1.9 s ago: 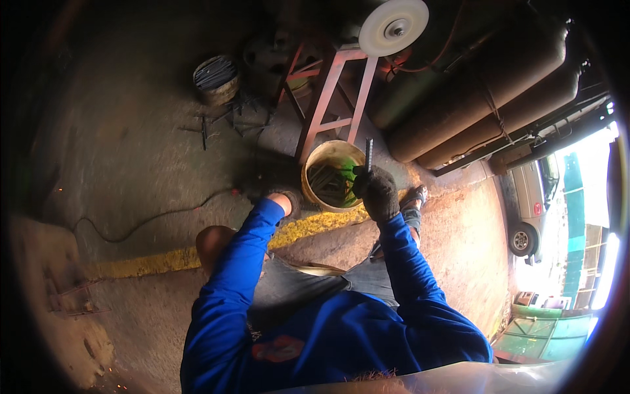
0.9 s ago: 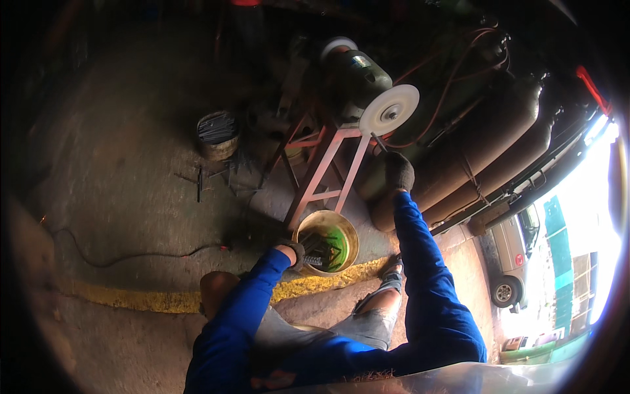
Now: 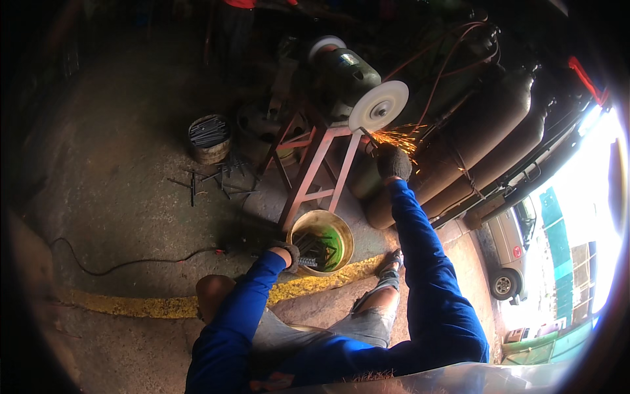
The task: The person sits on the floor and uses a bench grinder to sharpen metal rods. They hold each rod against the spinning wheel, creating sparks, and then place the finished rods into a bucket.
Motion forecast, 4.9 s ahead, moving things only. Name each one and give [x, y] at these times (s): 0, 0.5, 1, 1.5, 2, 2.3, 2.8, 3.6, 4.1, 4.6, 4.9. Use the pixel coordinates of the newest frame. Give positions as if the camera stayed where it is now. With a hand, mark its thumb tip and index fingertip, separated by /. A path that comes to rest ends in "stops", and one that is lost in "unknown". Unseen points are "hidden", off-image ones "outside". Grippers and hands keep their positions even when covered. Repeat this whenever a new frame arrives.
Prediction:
short ribbed steel rod: [373, 139] [371, 138] [371, 139] [369, 139] [367, 138] [368, 138] [365, 140] [370, 199] [366, 172] [358, 141] [355, 142]
right hand: [381, 151]/[383, 150] [379, 150]/[381, 150] [380, 149]/[381, 150] [378, 153]/[379, 153] [376, 151]/[378, 150] [377, 150]/[379, 150] [369, 156]/[370, 154] [365, 214]/[354, 214] [358, 188]/[351, 183] [345, 154]/[344, 147] [348, 152]/[340, 147]

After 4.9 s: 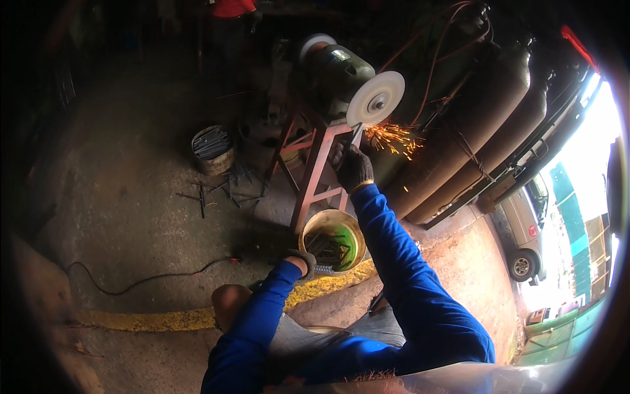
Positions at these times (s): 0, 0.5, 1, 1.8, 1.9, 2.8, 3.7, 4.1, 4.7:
short ribbed steel rod: [354, 138] [353, 139] [355, 139] [356, 138] [357, 138] [360, 137] [363, 137] [367, 132] [353, 153]
right hand: [349, 149]/[340, 144] [334, 159]/[333, 157] [346, 150]/[346, 147] [349, 150]/[346, 151] [350, 149]/[347, 150] [352, 157]/[350, 150] [363, 152]/[365, 152] [379, 145]/[378, 141] [366, 172]/[363, 161]

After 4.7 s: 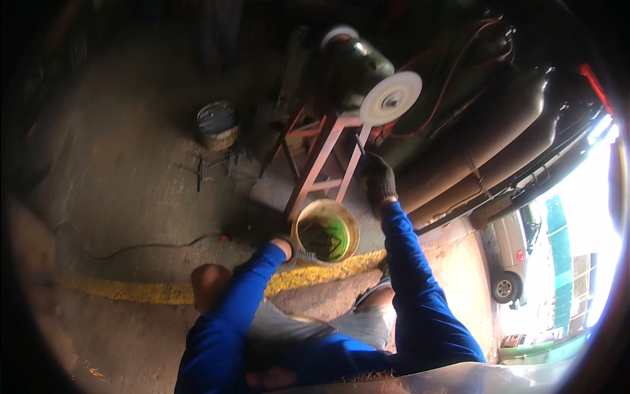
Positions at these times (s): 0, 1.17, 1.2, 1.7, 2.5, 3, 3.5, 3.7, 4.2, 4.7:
short ribbed steel rod: [362, 149] [336, 258] [338, 256] [327, 257] [338, 251] [382, 246] [391, 225] [393, 215] [387, 160] [374, 129]
bunch of ribbed steel rods: [303, 255] [282, 262] [283, 262] [280, 263] [273, 262] [288, 258] [292, 254] [293, 254] [297, 251] [295, 250]
left hand: [294, 252]/[294, 246] [280, 271]/[274, 262] [281, 270]/[274, 261] [280, 272]/[274, 260] [278, 273]/[273, 261] [288, 267]/[285, 258] [290, 258]/[288, 249] stops
right hand: [373, 169]/[371, 158] [335, 260]/[335, 256] [337, 256]/[338, 252] [328, 258]/[329, 253] [342, 250]/[339, 250] [380, 248]/[371, 243] [369, 237]/[373, 226] [373, 227]/[376, 217] [369, 172]/[373, 163] [359, 142]/[360, 137]

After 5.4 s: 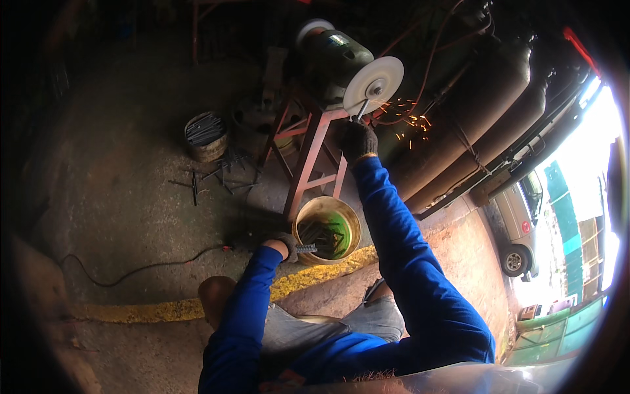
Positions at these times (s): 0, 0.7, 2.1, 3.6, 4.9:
bunch of ribbed steel rods: [302, 248] [302, 249] [307, 246] [276, 196] [312, 208]
left hand: [294, 258]/[291, 248] [293, 257]/[291, 248] [294, 256]/[294, 245] [289, 197]/[292, 200] [316, 209]/[319, 205]
right hand: [342, 132]/[341, 132] [348, 128]/[350, 128] [352, 129]/[354, 131] [292, 226]/[288, 214] [325, 231]/[326, 231]

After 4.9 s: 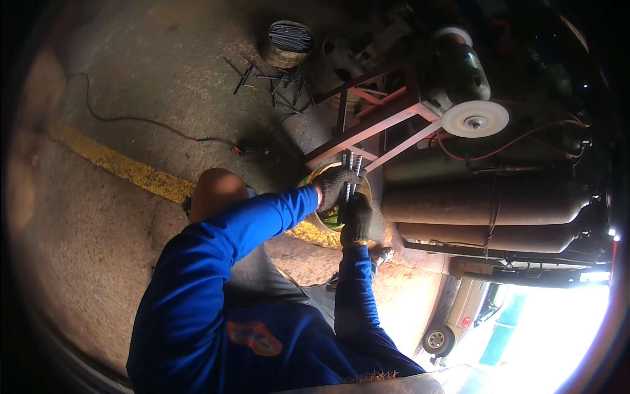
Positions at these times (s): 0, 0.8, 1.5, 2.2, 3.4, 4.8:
bunch of ribbed steel rods: [354, 171] [332, 161] [305, 166] [312, 160] [315, 162] [318, 163]
short ribbed steel rod: [348, 183] [381, 184] [440, 156] [450, 131] [448, 133] [448, 136]
left hand: [358, 175]/[362, 174] [344, 146]/[344, 151] [313, 135]/[314, 144] [323, 134]/[318, 143] [327, 137]/[318, 150] [334, 143]/[327, 150]
right hand: [347, 199]/[346, 199] [360, 200]/[364, 190] [426, 160]/[429, 152] [435, 130]/[432, 129] [431, 131]/[428, 130] [442, 139]/[439, 134]

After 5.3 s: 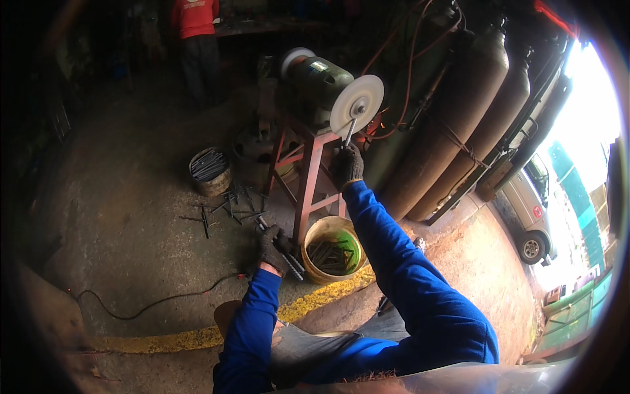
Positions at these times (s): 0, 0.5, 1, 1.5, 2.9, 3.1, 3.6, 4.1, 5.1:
right hand: [336, 151]/[339, 146] [341, 150]/[344, 144] [347, 147]/[351, 142] [348, 146]/[351, 142] [341, 161]/[339, 154] [344, 153]/[340, 149] [335, 158]/[334, 155] [341, 156]/[343, 151] [346, 159]/[347, 152]

